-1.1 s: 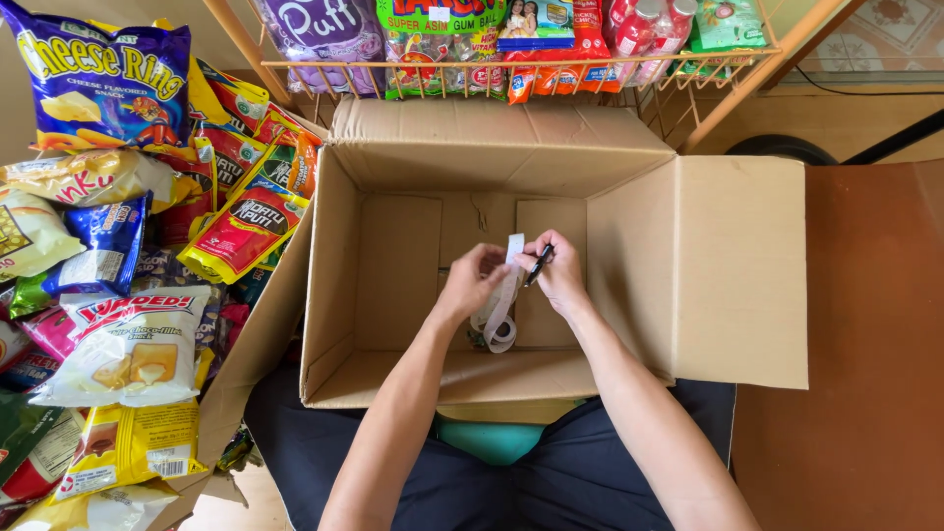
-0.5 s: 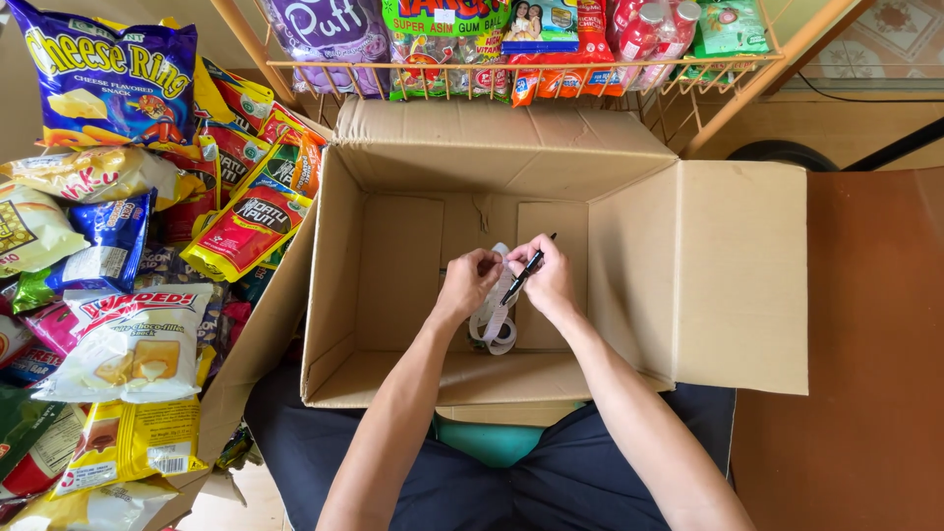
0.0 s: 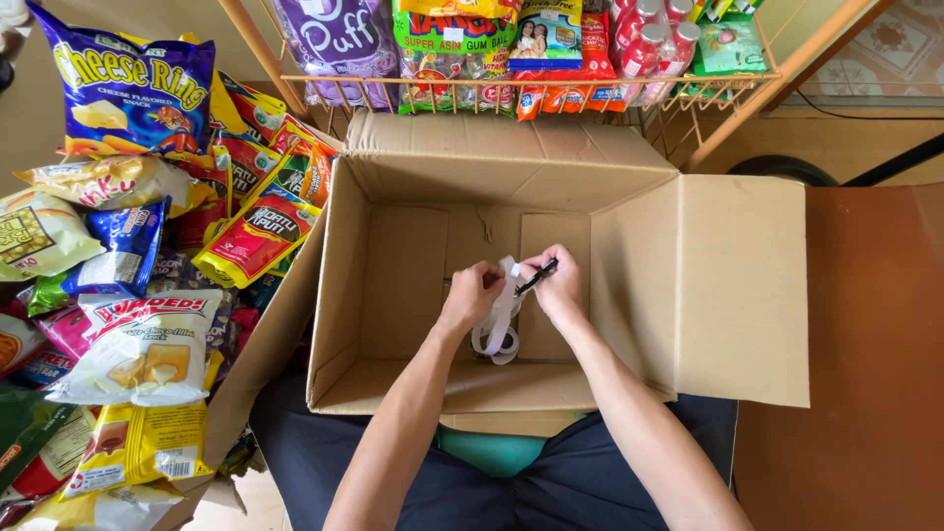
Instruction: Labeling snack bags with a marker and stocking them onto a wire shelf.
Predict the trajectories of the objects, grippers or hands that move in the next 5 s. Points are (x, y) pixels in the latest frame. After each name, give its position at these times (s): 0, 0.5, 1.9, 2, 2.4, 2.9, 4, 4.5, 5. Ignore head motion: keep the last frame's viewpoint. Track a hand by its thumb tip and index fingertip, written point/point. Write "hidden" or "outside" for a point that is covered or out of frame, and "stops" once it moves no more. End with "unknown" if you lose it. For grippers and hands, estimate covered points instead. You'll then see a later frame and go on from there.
black marker pen: (537, 276) (522, 288) (274, 323) (249, 323) (209, 299) (348, 255) (566, 285) (563, 290) (569, 293)
roll of white sticker labels: (497, 333) (491, 348) (494, 371) stops
white Loaded snack bag: (142, 350) (142, 350) (142, 350) (142, 350) (148, 355) (260, 301) (540, 301) stops
left hand: (502, 284)/(499, 273) (503, 264)/(511, 275) outside/(50, 317) outside/(37, 317) (41, 330)/(70, 322) (136, 302)/(178, 297) (529, 301)/(525, 295) (525, 308)/(517, 298) (537, 305)/(485, 277)
right hand: (520, 266)/(539, 265) (517, 270)/(527, 272) (240, 316)/(268, 312) (213, 318)/(245, 318) (174, 302)/(203, 308) (315, 252)/(340, 251) (552, 272)/(569, 272) (540, 284)/(561, 276) (546, 289)/(562, 280)

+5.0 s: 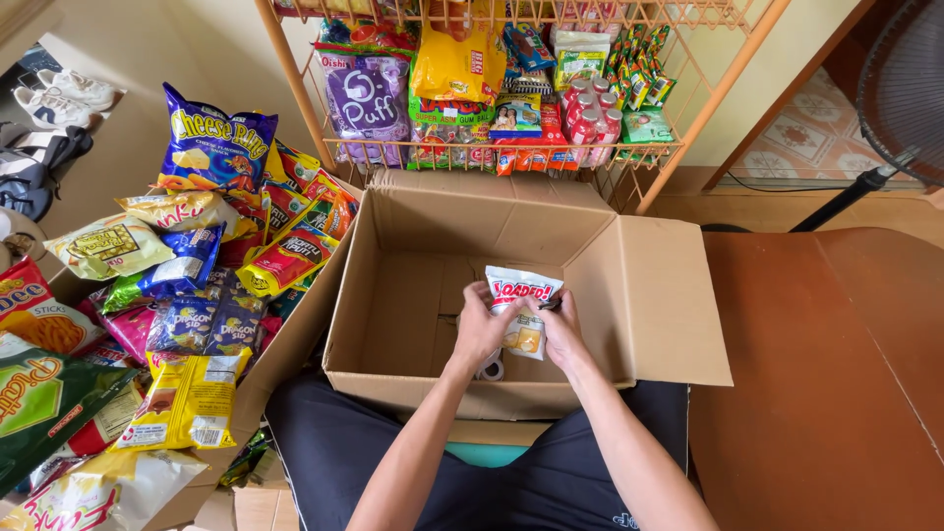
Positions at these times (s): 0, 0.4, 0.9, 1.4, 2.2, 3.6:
black marker pen: (550, 304) (547, 306) (579, 307) (565, 309) (560, 311) (567, 284)
white Loaded snack bag: (522, 311) (517, 313) (506, 315) (507, 319) (501, 317) (497, 296)
left hand: (523, 302)/(482, 285) (519, 302)/(495, 298) (501, 290)/(493, 300) (505, 288)/(491, 302) (498, 284)/(483, 302) (491, 271)/(473, 274)
right hand: (532, 300)/(544, 294) (531, 297)/(541, 296) (583, 286)/(563, 292) (555, 286)/(529, 302) (527, 284)/(533, 312) (524, 271)/(545, 260)

